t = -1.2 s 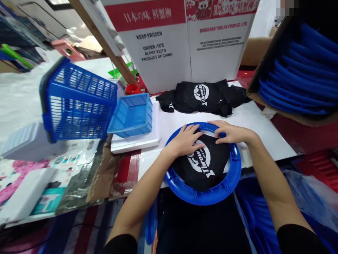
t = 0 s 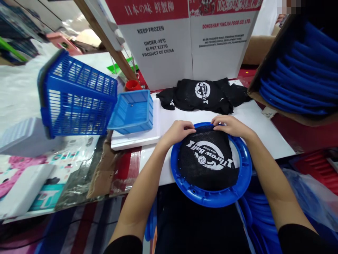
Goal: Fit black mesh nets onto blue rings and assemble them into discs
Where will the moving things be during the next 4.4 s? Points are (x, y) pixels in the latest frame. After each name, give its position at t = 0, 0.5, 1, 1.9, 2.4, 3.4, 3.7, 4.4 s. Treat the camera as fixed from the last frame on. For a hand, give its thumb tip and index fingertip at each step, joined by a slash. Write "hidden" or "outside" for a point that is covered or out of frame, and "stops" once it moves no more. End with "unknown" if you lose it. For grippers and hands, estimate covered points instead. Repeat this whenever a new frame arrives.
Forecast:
left hand: (196, 131)/(195, 133) (193, 130)/(195, 132) (192, 130)/(195, 128) (191, 130)/(195, 126) (189, 129)/(196, 128) (190, 129)/(195, 132) (193, 132)/(198, 136) (202, 138)/(203, 135)
right hand: (212, 128)/(214, 129) (214, 127)/(215, 130) (214, 128)/(215, 130) (214, 129)/(215, 130) (215, 130)/(216, 130) (214, 132)/(209, 131) (211, 143)/(202, 134) (211, 141)/(209, 136)

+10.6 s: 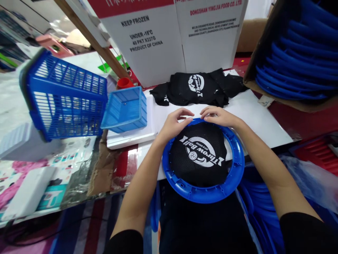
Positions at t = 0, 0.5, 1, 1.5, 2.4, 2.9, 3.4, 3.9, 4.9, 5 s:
blue plastic ring: (203, 161) (204, 161) (204, 161) (204, 160) (203, 160) (202, 155) (199, 144) (199, 155) (206, 151) (206, 151)
black mesh net with Throw Ball logo: (200, 154) (199, 155) (199, 155) (199, 154) (199, 154) (199, 149) (196, 142) (197, 153) (205, 148) (205, 147)
left hand: (193, 118)/(193, 116) (196, 122)/(202, 120) (196, 122)/(197, 117) (196, 121)/(197, 118) (196, 126)/(201, 126) (187, 122)/(187, 127) (181, 122)/(178, 120) (189, 138)/(184, 134) (192, 133)/(189, 131) (190, 130)/(187, 131)
right hand: (204, 119)/(201, 121) (199, 123)/(200, 126) (199, 121)/(199, 123) (199, 121)/(198, 122) (200, 122)/(198, 123) (210, 104)/(211, 107) (202, 126)/(206, 125) (202, 131)/(206, 130) (207, 119)/(209, 119) (208, 117)/(209, 118)

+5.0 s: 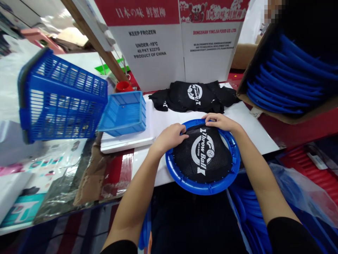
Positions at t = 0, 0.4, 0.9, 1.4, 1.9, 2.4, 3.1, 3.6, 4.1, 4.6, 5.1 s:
blue plastic ring: (203, 157) (201, 157) (197, 158) (196, 159) (197, 159) (197, 159) (198, 158) (198, 159) (197, 158) (197, 162) (197, 159)
black mesh net with Throw Ball logo: (202, 153) (201, 153) (195, 155) (194, 154) (195, 155) (195, 155) (195, 155) (195, 155) (194, 155) (195, 159) (195, 156)
left hand: (188, 136)/(185, 137) (184, 131)/(181, 131) (181, 131)/(178, 130) (179, 131)/(178, 130) (178, 130)/(180, 130) (174, 134)/(178, 129) (174, 131)/(179, 130) (177, 127)/(180, 128) (191, 133)/(192, 132) (188, 131)/(189, 133) (188, 126)/(187, 125)
right hand: (206, 125)/(206, 126) (205, 122)/(205, 123) (202, 125)/(204, 126) (203, 124)/(204, 126) (203, 126)/(204, 127) (203, 126)/(205, 127) (206, 129)/(207, 129) (206, 129)/(208, 128) (205, 124)/(202, 125) (202, 135)/(201, 133) (202, 128)/(200, 128)

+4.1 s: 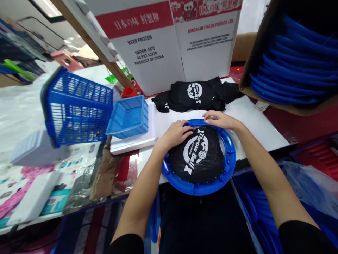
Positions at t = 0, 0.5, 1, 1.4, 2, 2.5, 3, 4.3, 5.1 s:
blue plastic ring: (199, 157) (199, 161) (198, 158) (198, 158) (198, 158) (198, 158) (198, 158) (202, 168) (202, 168)
black mesh net with Throw Ball logo: (195, 154) (196, 157) (195, 154) (195, 154) (195, 154) (196, 154) (195, 154) (200, 163) (199, 162)
left hand: (191, 132)/(193, 131) (188, 130)/(189, 132) (187, 125)/(187, 124) (185, 124)/(186, 123) (185, 124)/(187, 123) (184, 125)/(186, 124) (183, 125)/(190, 125) (193, 134)/(194, 134) (192, 129)/(192, 125)
right hand: (205, 122)/(202, 123) (202, 133)/(202, 132) (201, 126)/(200, 126) (200, 124)/(199, 126) (202, 122)/(204, 125) (202, 122)/(203, 126) (199, 120)/(198, 123) (199, 134)/(199, 134) (196, 127)/(196, 129)

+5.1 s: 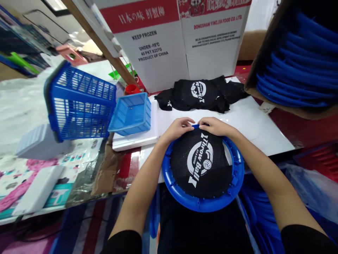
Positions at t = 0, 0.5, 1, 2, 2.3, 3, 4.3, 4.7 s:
blue plastic ring: (203, 168) (204, 168) (202, 166) (201, 163) (194, 148) (199, 164) (203, 156) (202, 156)
black mesh net with Throw Ball logo: (200, 162) (201, 162) (200, 161) (199, 158) (194, 145) (199, 159) (202, 152) (201, 152)
left hand: (194, 128)/(195, 124) (195, 130)/(198, 131) (193, 130)/(192, 131) (190, 128)/(197, 127) (170, 127)/(174, 121) (195, 141)/(189, 136) (184, 125)/(186, 120) (184, 125)/(186, 122)
right hand: (199, 126)/(199, 129) (201, 125)/(199, 127) (205, 127)/(204, 130) (211, 117)/(206, 116) (208, 129)/(204, 126) (207, 137)/(209, 135) (207, 122)/(208, 124) (207, 122)/(208, 124)

